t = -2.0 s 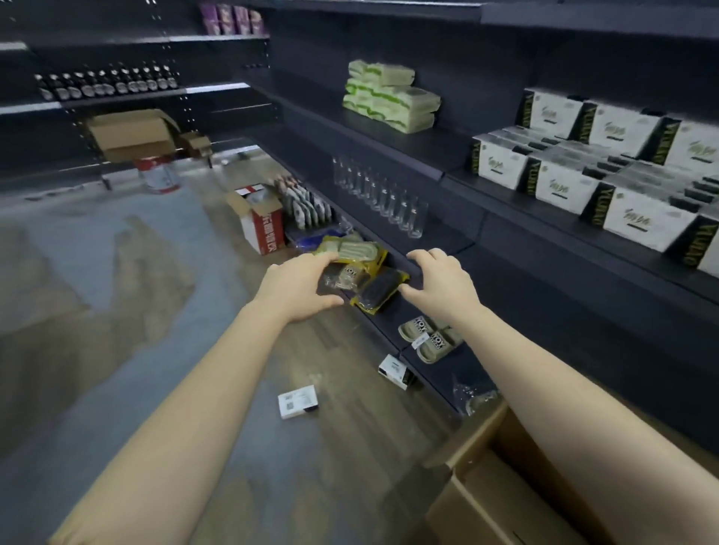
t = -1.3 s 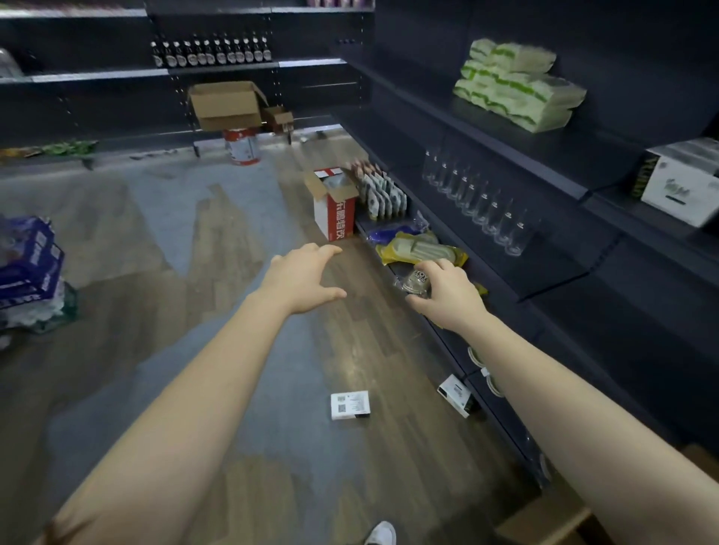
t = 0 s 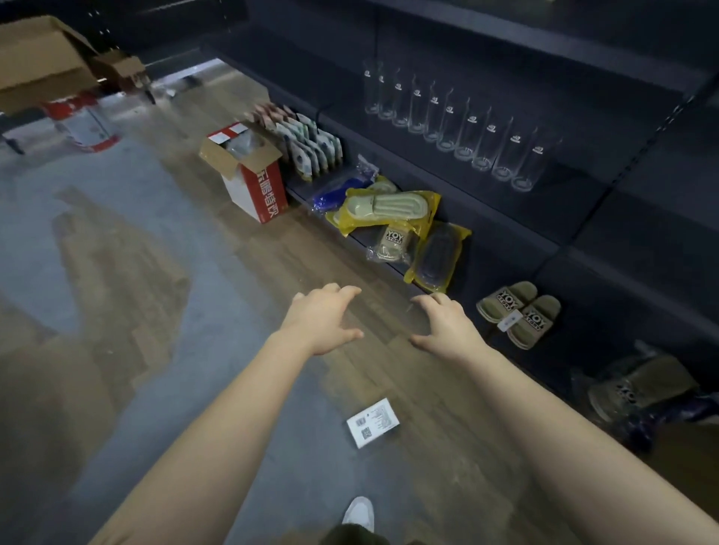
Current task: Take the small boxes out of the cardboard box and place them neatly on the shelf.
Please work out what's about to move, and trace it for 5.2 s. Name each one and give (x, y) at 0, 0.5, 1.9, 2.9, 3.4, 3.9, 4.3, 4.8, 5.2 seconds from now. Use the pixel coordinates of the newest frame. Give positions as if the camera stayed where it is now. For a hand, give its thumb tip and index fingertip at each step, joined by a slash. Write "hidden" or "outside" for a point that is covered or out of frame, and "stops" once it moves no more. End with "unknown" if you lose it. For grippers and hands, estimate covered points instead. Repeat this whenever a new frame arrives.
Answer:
small white and black tissue box: (373, 423) (373, 423) (369, 427) (383, 381) (395, 307) (404, 221) (404, 184) (403, 167) (493, 147)
left hand: (363, 327)/(358, 282) (369, 386)/(365, 355) (348, 431)/(346, 407) (362, 386)/(361, 363) (376, 342)/(382, 275) (366, 270)/(395, 172) (382, 180)/(380, 150) (405, 145)/(392, 101) (546, 142)/(532, 36)
right hand: (411, 337)/(412, 298) (401, 382)/(401, 356) (389, 428)/(376, 409) (401, 396)/(399, 366) (414, 331)/(416, 288) (436, 256)/(432, 184) (424, 232)/(432, 173) (431, 188)/(436, 145) (528, 156)/(542, 85)

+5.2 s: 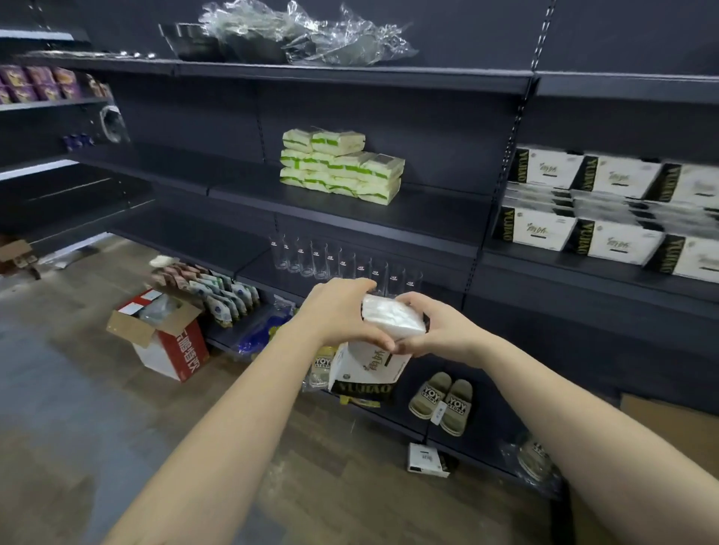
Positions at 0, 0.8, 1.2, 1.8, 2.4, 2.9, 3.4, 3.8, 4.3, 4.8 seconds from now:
small white and black tissue box: (374, 348) (531, 286) (580, 259) (580, 194) (548, 173) stops
left hand: (398, 346)/(377, 282) (520, 292)/(502, 269) (576, 269)/(551, 241) (551, 205)/(538, 167) (523, 190)/(516, 167) (512, 187)/(507, 165) (514, 194)/(507, 172) (519, 233)/(511, 207) (500, 292)/(490, 264) (465, 296)/(459, 272)
right hand: (392, 350)/(388, 309) (559, 300)/(562, 254) (590, 271)/(597, 233) (596, 205)/(612, 178) (556, 190)/(573, 161) (554, 184)/(569, 157) (562, 193)/(587, 164) (560, 234)/(576, 206) (532, 295)/(541, 273) (495, 304)/(503, 284)

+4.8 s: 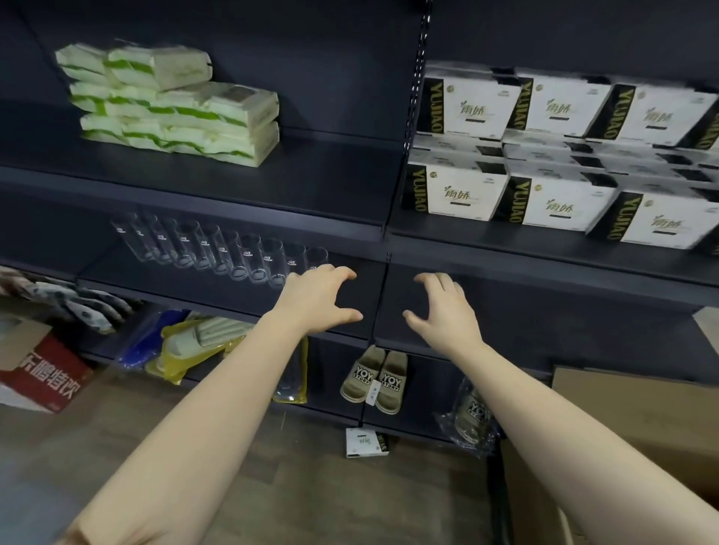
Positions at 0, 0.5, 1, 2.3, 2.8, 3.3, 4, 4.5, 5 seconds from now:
small white and black tissue box: (367, 443) (367, 443) (367, 443) (363, 446) (362, 444) (360, 451) (374, 436) (413, 390) (474, 300)
left hand: (362, 312)/(354, 270) (354, 391)/(346, 359) (351, 441)/(344, 414) (345, 463)/(338, 438) (344, 463)/(339, 438) (345, 464)/(340, 439) (360, 456)/(357, 419) (384, 423)/(391, 354) (449, 343)/(436, 250)
right hand: (407, 310)/(417, 278) (385, 388)/(392, 361) (381, 437)/(388, 412) (369, 462)/(373, 430) (369, 459)/(372, 430) (371, 468)/(374, 440) (379, 458)/(389, 420) (432, 413)/(433, 364) (502, 336)/(508, 268)

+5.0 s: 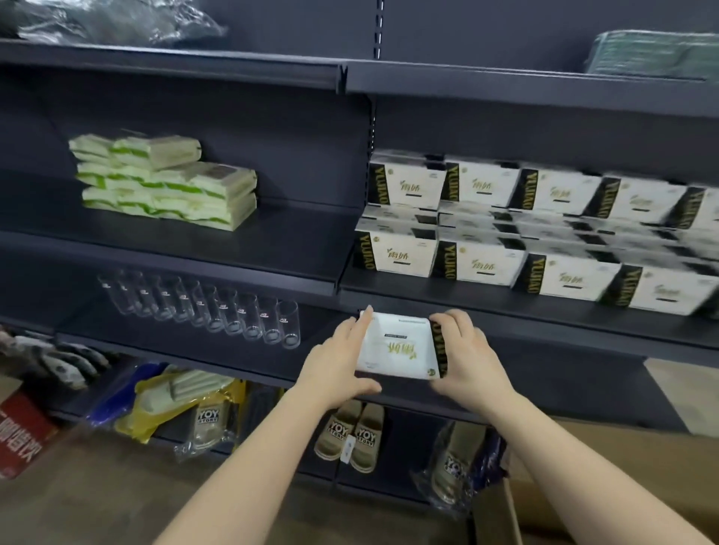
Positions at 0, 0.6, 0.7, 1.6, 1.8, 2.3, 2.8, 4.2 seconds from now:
small white and black tissue box: (400, 346) (411, 318) (402, 326) (389, 300) (388, 282) (431, 238) (486, 194) (483, 175)
left hand: (382, 386)/(369, 303) (399, 317)/(365, 253) (398, 325)/(375, 249) (376, 310)/(377, 284) (383, 290)/(369, 278) (427, 249)/(426, 211) (446, 210)/(450, 161) (446, 201)/(445, 172)
right hand: (429, 379)/(432, 318) (420, 372)/(447, 310) (415, 372)/(436, 308) (420, 325)/(431, 289) (413, 307)/(434, 248) (448, 257)/(468, 217) (495, 215)/(521, 185) (480, 203)/(495, 167)

